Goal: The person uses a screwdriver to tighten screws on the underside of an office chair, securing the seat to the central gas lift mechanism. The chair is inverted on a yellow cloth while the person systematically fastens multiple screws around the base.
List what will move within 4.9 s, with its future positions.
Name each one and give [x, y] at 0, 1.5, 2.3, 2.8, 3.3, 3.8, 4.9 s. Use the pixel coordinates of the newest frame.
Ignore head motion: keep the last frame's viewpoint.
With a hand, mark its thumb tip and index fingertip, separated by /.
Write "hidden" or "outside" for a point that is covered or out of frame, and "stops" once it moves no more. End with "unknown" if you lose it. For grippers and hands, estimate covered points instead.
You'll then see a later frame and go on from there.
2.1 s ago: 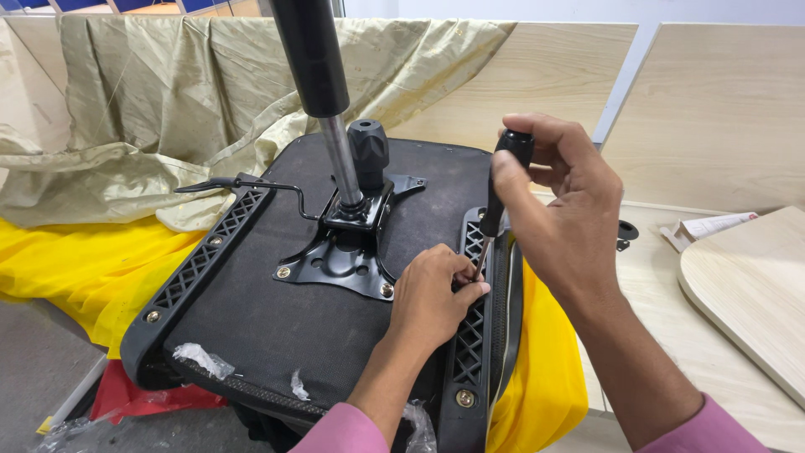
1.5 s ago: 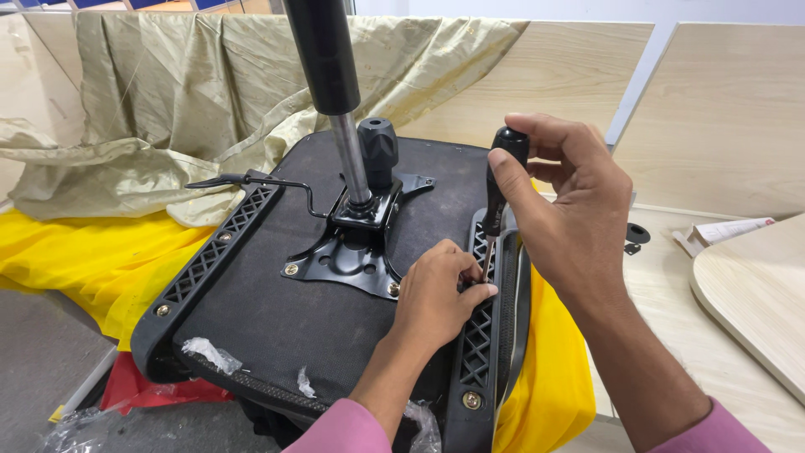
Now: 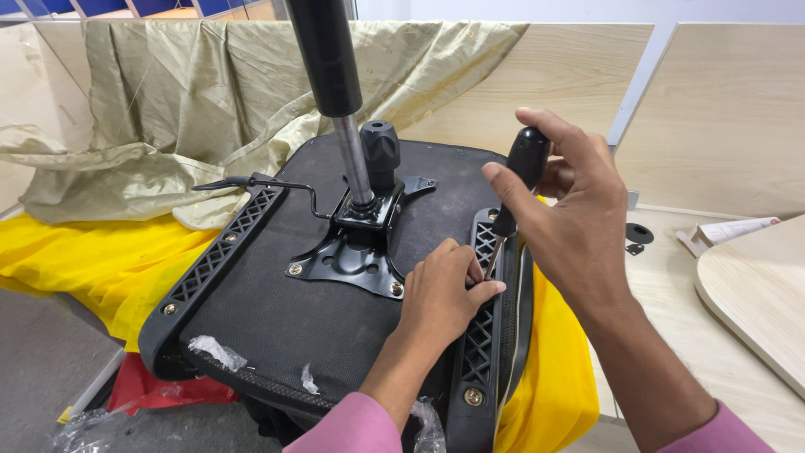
black-handled screwdriver: [509, 211] [514, 203] [546, 324] [544, 343] [597, 362] [680, 430] [667, 370]
metal screw: [484, 283] [478, 279] [468, 254] [487, 258] [541, 266] [628, 367] [635, 354]
left hand: [502, 288]/[474, 285] [491, 287]/[473, 282] [465, 245]/[468, 247] [481, 246]/[485, 246] [546, 266]/[538, 268] [644, 385]/[642, 383] [638, 400]/[636, 354]
right hand: [493, 176]/[519, 120] [536, 147]/[559, 101] [501, 235]/[523, 250] [493, 261]/[500, 267] [545, 281]/[549, 288] [643, 376]/[640, 379] [649, 365]/[659, 358]

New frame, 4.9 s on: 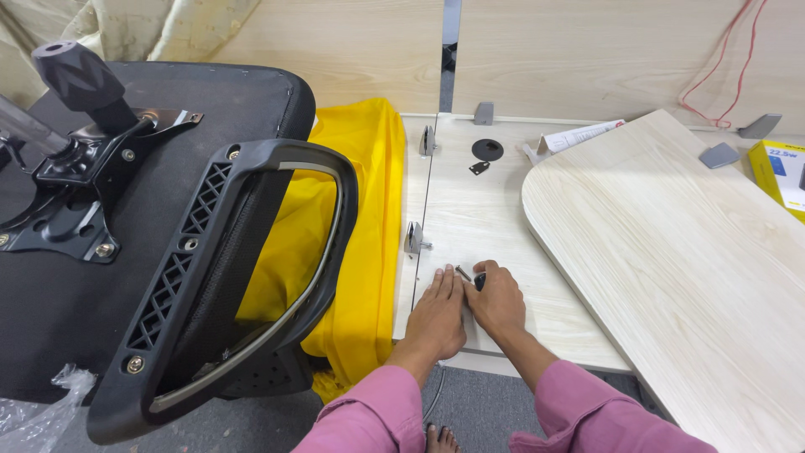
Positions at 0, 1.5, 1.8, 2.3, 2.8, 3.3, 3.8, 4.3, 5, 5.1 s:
black-handled screwdriver: [482, 284] [1, 365] outside outside outside outside outside outside outside outside
metal screw: [462, 272] [324, 323] [324, 323] [324, 323] [324, 323] [324, 323] [324, 323] [324, 323] hidden hidden
metal screw: [135, 365] [135, 365] [135, 365] [166, 359] [160, 346] [142, 345] [125, 345] [146, 345] hidden hidden
left hand: [449, 318]/[454, 273] [214, 388]/[185, 303] [197, 378]/[177, 295] [167, 359]/[167, 305] [147, 341]/[157, 312] [96, 361]/[103, 332] [94, 341]/[92, 348] [111, 341]/[103, 326] [97, 359]/[104, 334] [103, 360]/[109, 338]
right hand: [462, 282]/[479, 272] outside outside outside outside outside outside outside outside outside

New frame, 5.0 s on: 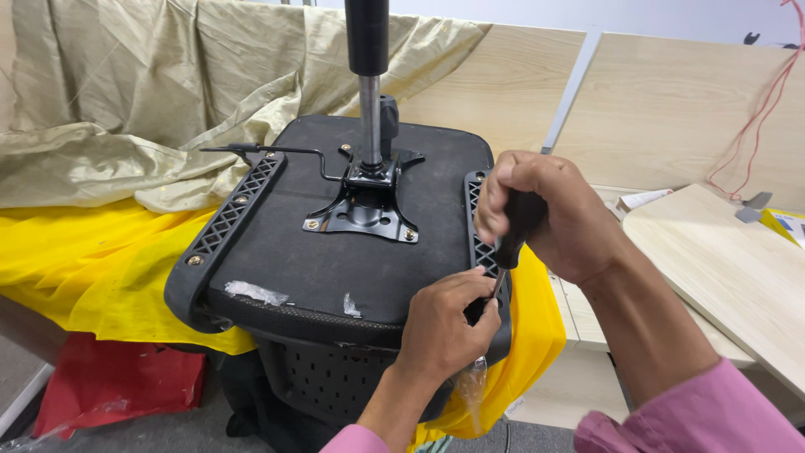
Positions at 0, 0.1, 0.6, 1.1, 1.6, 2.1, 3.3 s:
black-handled screwdriver: [509, 249] [507, 245] [514, 256] [509, 254] [523, 249] [525, 248] [530, 266]
left hand: [491, 303]/[493, 287] [491, 306]/[494, 291] [494, 309]/[495, 295] [494, 306]/[489, 300] [494, 304]/[497, 291] [501, 299]/[505, 293] [508, 302]/[500, 289]
right hand: [506, 167]/[504, 198] [514, 155]/[501, 178] [510, 156]/[530, 211] [514, 144]/[500, 194] [541, 143]/[527, 190] [527, 138]/[514, 184] [555, 164]/[535, 160]

